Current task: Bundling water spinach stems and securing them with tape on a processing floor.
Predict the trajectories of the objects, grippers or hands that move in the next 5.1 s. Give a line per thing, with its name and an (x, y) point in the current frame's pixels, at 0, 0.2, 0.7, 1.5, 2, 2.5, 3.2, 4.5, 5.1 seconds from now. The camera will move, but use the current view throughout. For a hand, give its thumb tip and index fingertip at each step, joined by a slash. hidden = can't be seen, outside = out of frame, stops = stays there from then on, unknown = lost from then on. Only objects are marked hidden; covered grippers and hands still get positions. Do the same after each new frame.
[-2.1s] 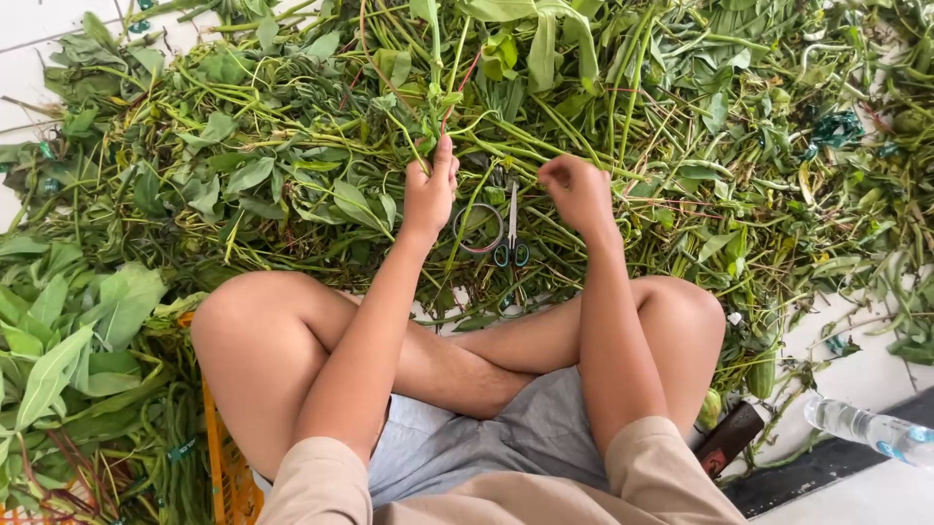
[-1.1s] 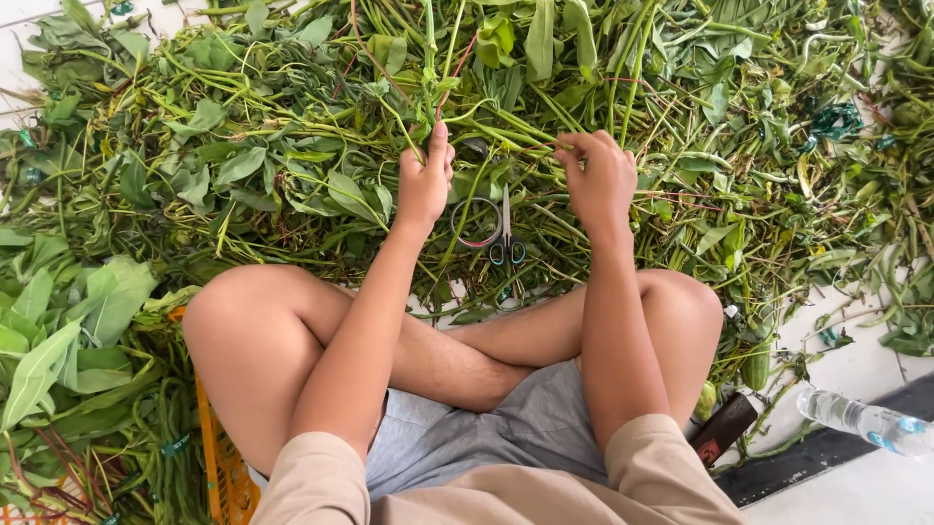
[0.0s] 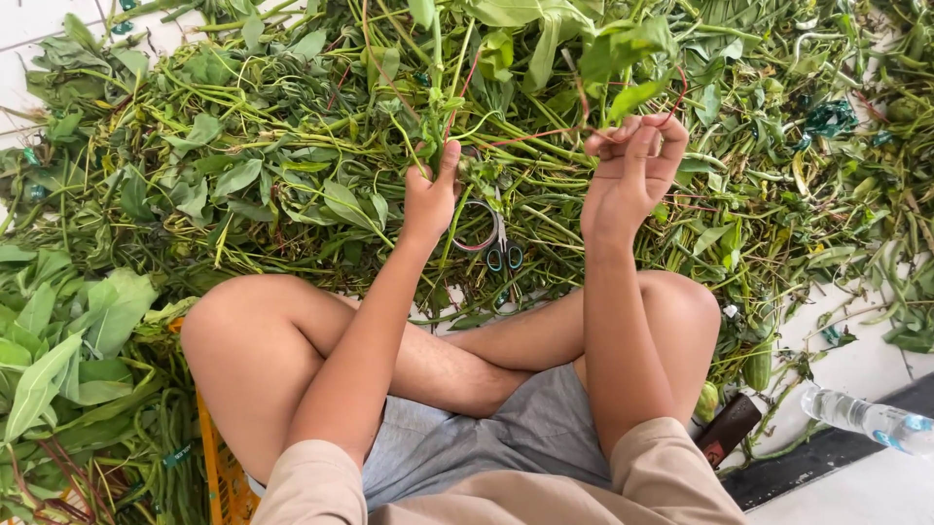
bunch of water spinach: (444, 80) (425, 75) (446, 78) (524, 115) (509, 100) (519, 110) (511, 109) (523, 97) (432, 50)
water spinach stem: (613, 102) (640, 98) (571, 147) hidden hidden hidden hidden hidden hidden
water spinach stem: hidden hidden hidden hidden hidden (650, 156) (760, 111) hidden hidden
left hand: (454, 145)/(454, 162) (437, 139)/(446, 172) (454, 147)/(454, 189) (509, 178)/(494, 225) (487, 194)/(489, 179) (494, 209)/(496, 187) (488, 210)/(491, 195) (518, 197)/(493, 216) (458, 166)/(464, 198)
right hand: (657, 129)/(655, 122) (668, 135)/(667, 130) (580, 130)/(572, 122) (528, 155)/(526, 147) (551, 152)/(573, 125) (629, 175)/(633, 170) (685, 152)/(689, 134) (496, 171)/(514, 159) (636, 127)/(643, 123)

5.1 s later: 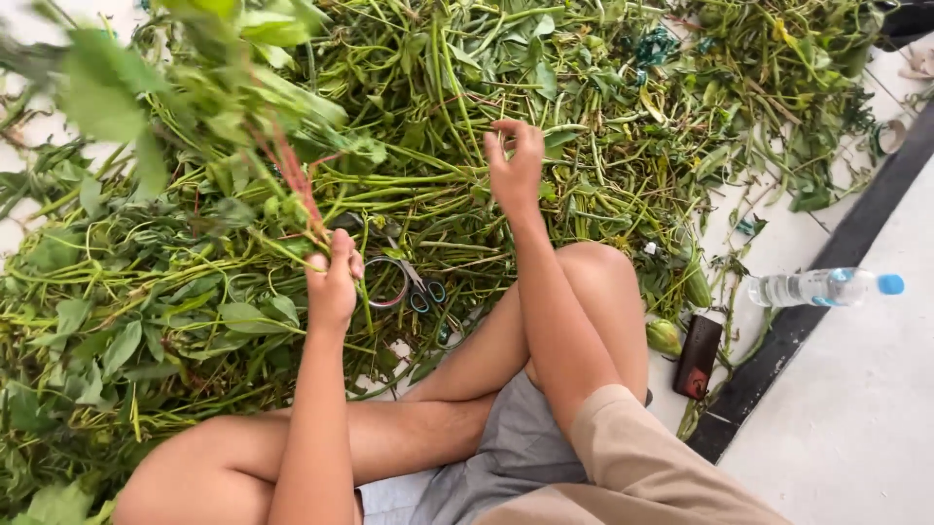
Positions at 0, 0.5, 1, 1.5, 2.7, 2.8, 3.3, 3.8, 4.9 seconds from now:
bunch of water spinach: (263, 139) (311, 142) (313, 141) (309, 141) (294, 154) (300, 146) (314, 151) (358, 149) (321, 149)
water spinach stem: hidden (511, 114) (527, 136) (570, 128) hidden hidden hidden hidden hidden
left hand: (336, 230)/(355, 256) (364, 224)/(375, 269) (362, 223)/(369, 262) (359, 226)/(364, 247) (347, 216)/(359, 225) (354, 213)/(364, 238) (361, 217)/(373, 241) (395, 243)/(402, 251) (343, 224)/(343, 247)
right hand: (489, 131)/(494, 125) (506, 138)/(502, 135) (544, 112)/(565, 93) (630, 150)/(641, 127) (371, 272)/(340, 243) (382, 276)/(348, 248) (385, 229)/(375, 219) (352, 254)/(366, 232) (397, 295)/(394, 277)

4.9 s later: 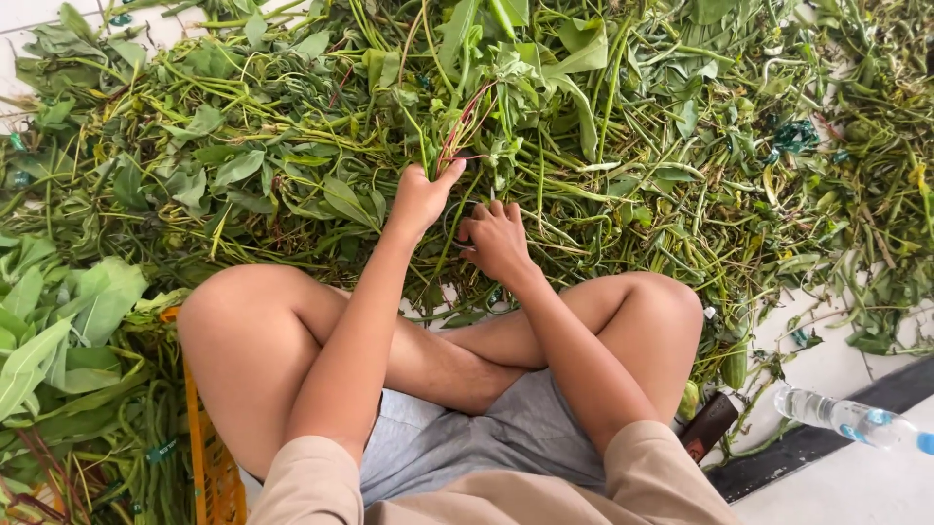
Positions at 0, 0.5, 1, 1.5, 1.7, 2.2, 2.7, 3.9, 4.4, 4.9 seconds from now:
bunch of water spinach: (476, 90) (452, 83) (446, 78) (461, 79) (458, 79) (453, 77) (424, 70) (406, 76) (467, 91) (433, 82)
roll of green tape: (470, 233) (490, 177) (521, 185) (502, 170) (491, 172) (483, 167) (478, 168) (476, 170) (493, 170) (466, 178)
left hand: (461, 168)/(448, 190) (450, 148)/(438, 178) (438, 134)/(439, 178) (457, 137)/(480, 172) (453, 146)/(475, 176) (460, 142)/(475, 166) (429, 122)/(451, 150) (422, 129)/(439, 123) (470, 156)/(479, 194) (439, 140)/(463, 164)
right hand: (464, 256)/(470, 239) (504, 203)/(510, 188) (561, 163)/(542, 160) (522, 162)/(506, 175) (509, 167)/(496, 181) (496, 188)/(483, 187) (478, 195)/(479, 180) (499, 191)/(496, 178) (524, 172)/(503, 147) (491, 204)/(471, 196)

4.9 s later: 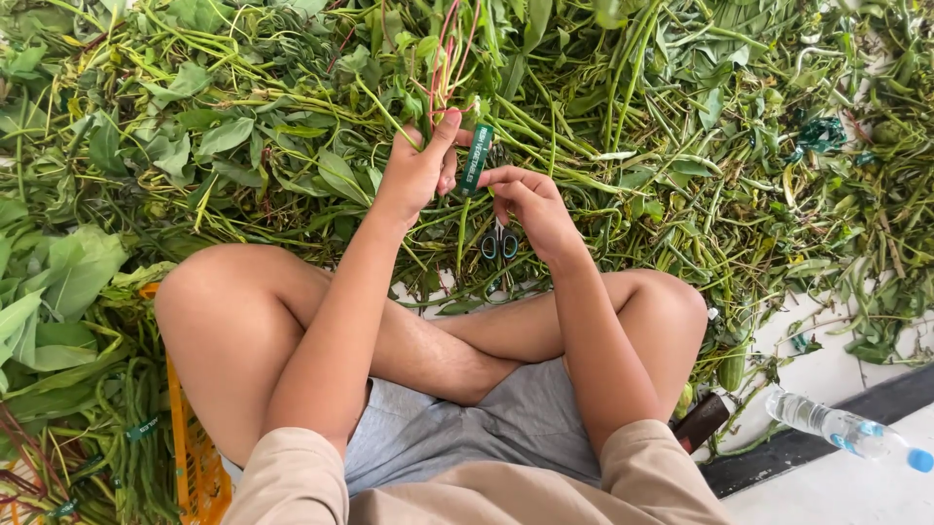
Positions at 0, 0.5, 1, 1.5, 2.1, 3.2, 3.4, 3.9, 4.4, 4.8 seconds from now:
bunch of water spinach: (450, 51) (461, 58) (474, 67) (471, 62) (480, 72) (508, 84) (509, 85) (508, 87) (513, 80) (508, 75)
roll of green tape: (476, 159) (487, 166) (502, 162) (497, 159) (496, 160) (479, 179) (474, 182) (471, 194) (477, 186) (486, 181)
left hand: (452, 116)/(475, 143) (464, 123)/(481, 151) (473, 118)/(494, 155) (468, 123)/(487, 151) (488, 171)/(459, 166) (476, 197)/(470, 192) (481, 204)/(471, 198) (473, 202)/(471, 197) (474, 190)/(467, 187) (487, 186)/(482, 183)
right hand: (501, 188)/(481, 178) (520, 183)/(500, 156) (531, 169)/(516, 144) (506, 172)/(505, 152) (496, 175)/(500, 154) (484, 181)/(492, 167) (486, 181)/(488, 178) (485, 180)/(489, 181) (497, 171)/(503, 175) (512, 163)/(520, 169)

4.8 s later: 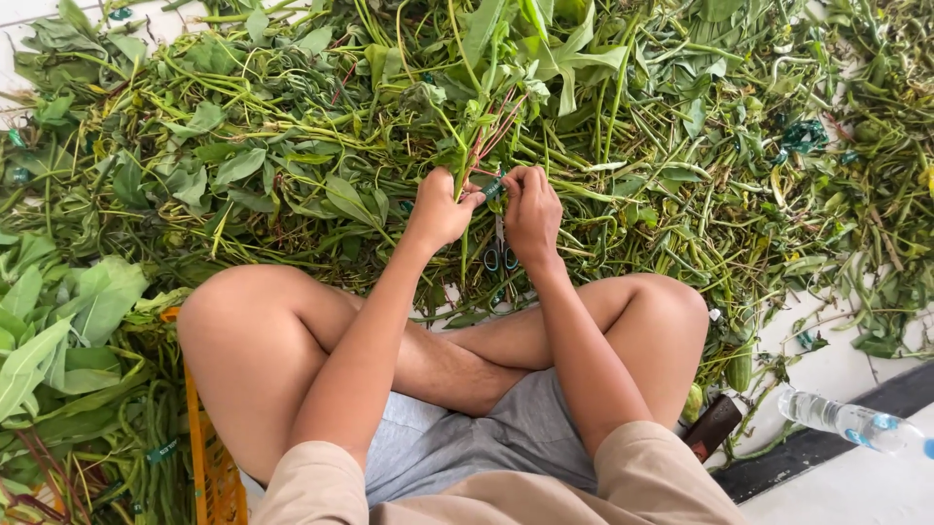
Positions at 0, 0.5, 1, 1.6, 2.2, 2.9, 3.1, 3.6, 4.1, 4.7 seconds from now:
bunch of water spinach: (493, 95) (484, 96) (475, 88) (486, 84) (460, 80) (454, 96) (449, 93) (453, 99) (482, 100) (484, 100)
roll of green tape: (479, 194) (481, 196) (525, 202) (479, 204) (417, 243) (417, 289) (422, 284) (464, 217) (466, 217) (471, 214)
left hand: (480, 198)/(475, 196) (471, 207)/(472, 196) (470, 187)/(447, 191) (453, 190)/(453, 170) (434, 172)/(423, 153) (419, 166)/(424, 158) (417, 165)/(424, 155) (423, 177)/(432, 176) (442, 183)/(442, 163) (443, 189)/(443, 157)
right hand: (502, 176)/(510, 181) (592, 154)/(585, 157) (533, 181)/(531, 185) (497, 187)/(493, 192) (481, 190)/(477, 193) (415, 312)/(422, 297) (418, 310)/(423, 298) (483, 221)/(473, 222) (465, 201)/(479, 223) (460, 207)/(473, 221)

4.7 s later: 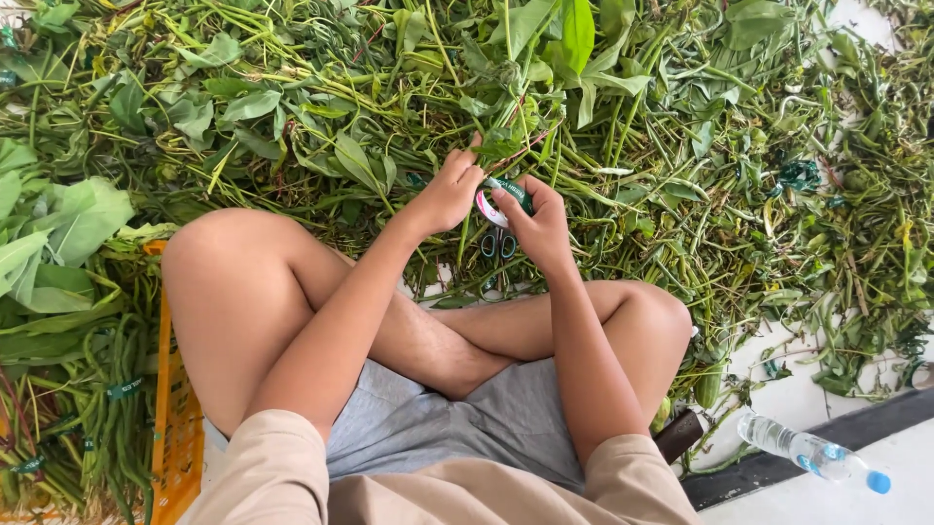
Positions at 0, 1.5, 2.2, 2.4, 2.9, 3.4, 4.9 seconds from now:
left hand: (478, 172)/(479, 141) (490, 193)/(491, 167) (489, 178)/(496, 154) (486, 174)/(493, 155) (486, 179)/(499, 153) (501, 182)/(501, 173) (500, 187)/(499, 187)
right hand: (496, 192)/(506, 208) (490, 174)/(508, 209) (505, 171)/(512, 209) (516, 168)/(515, 210) (507, 175)/(510, 202) stops

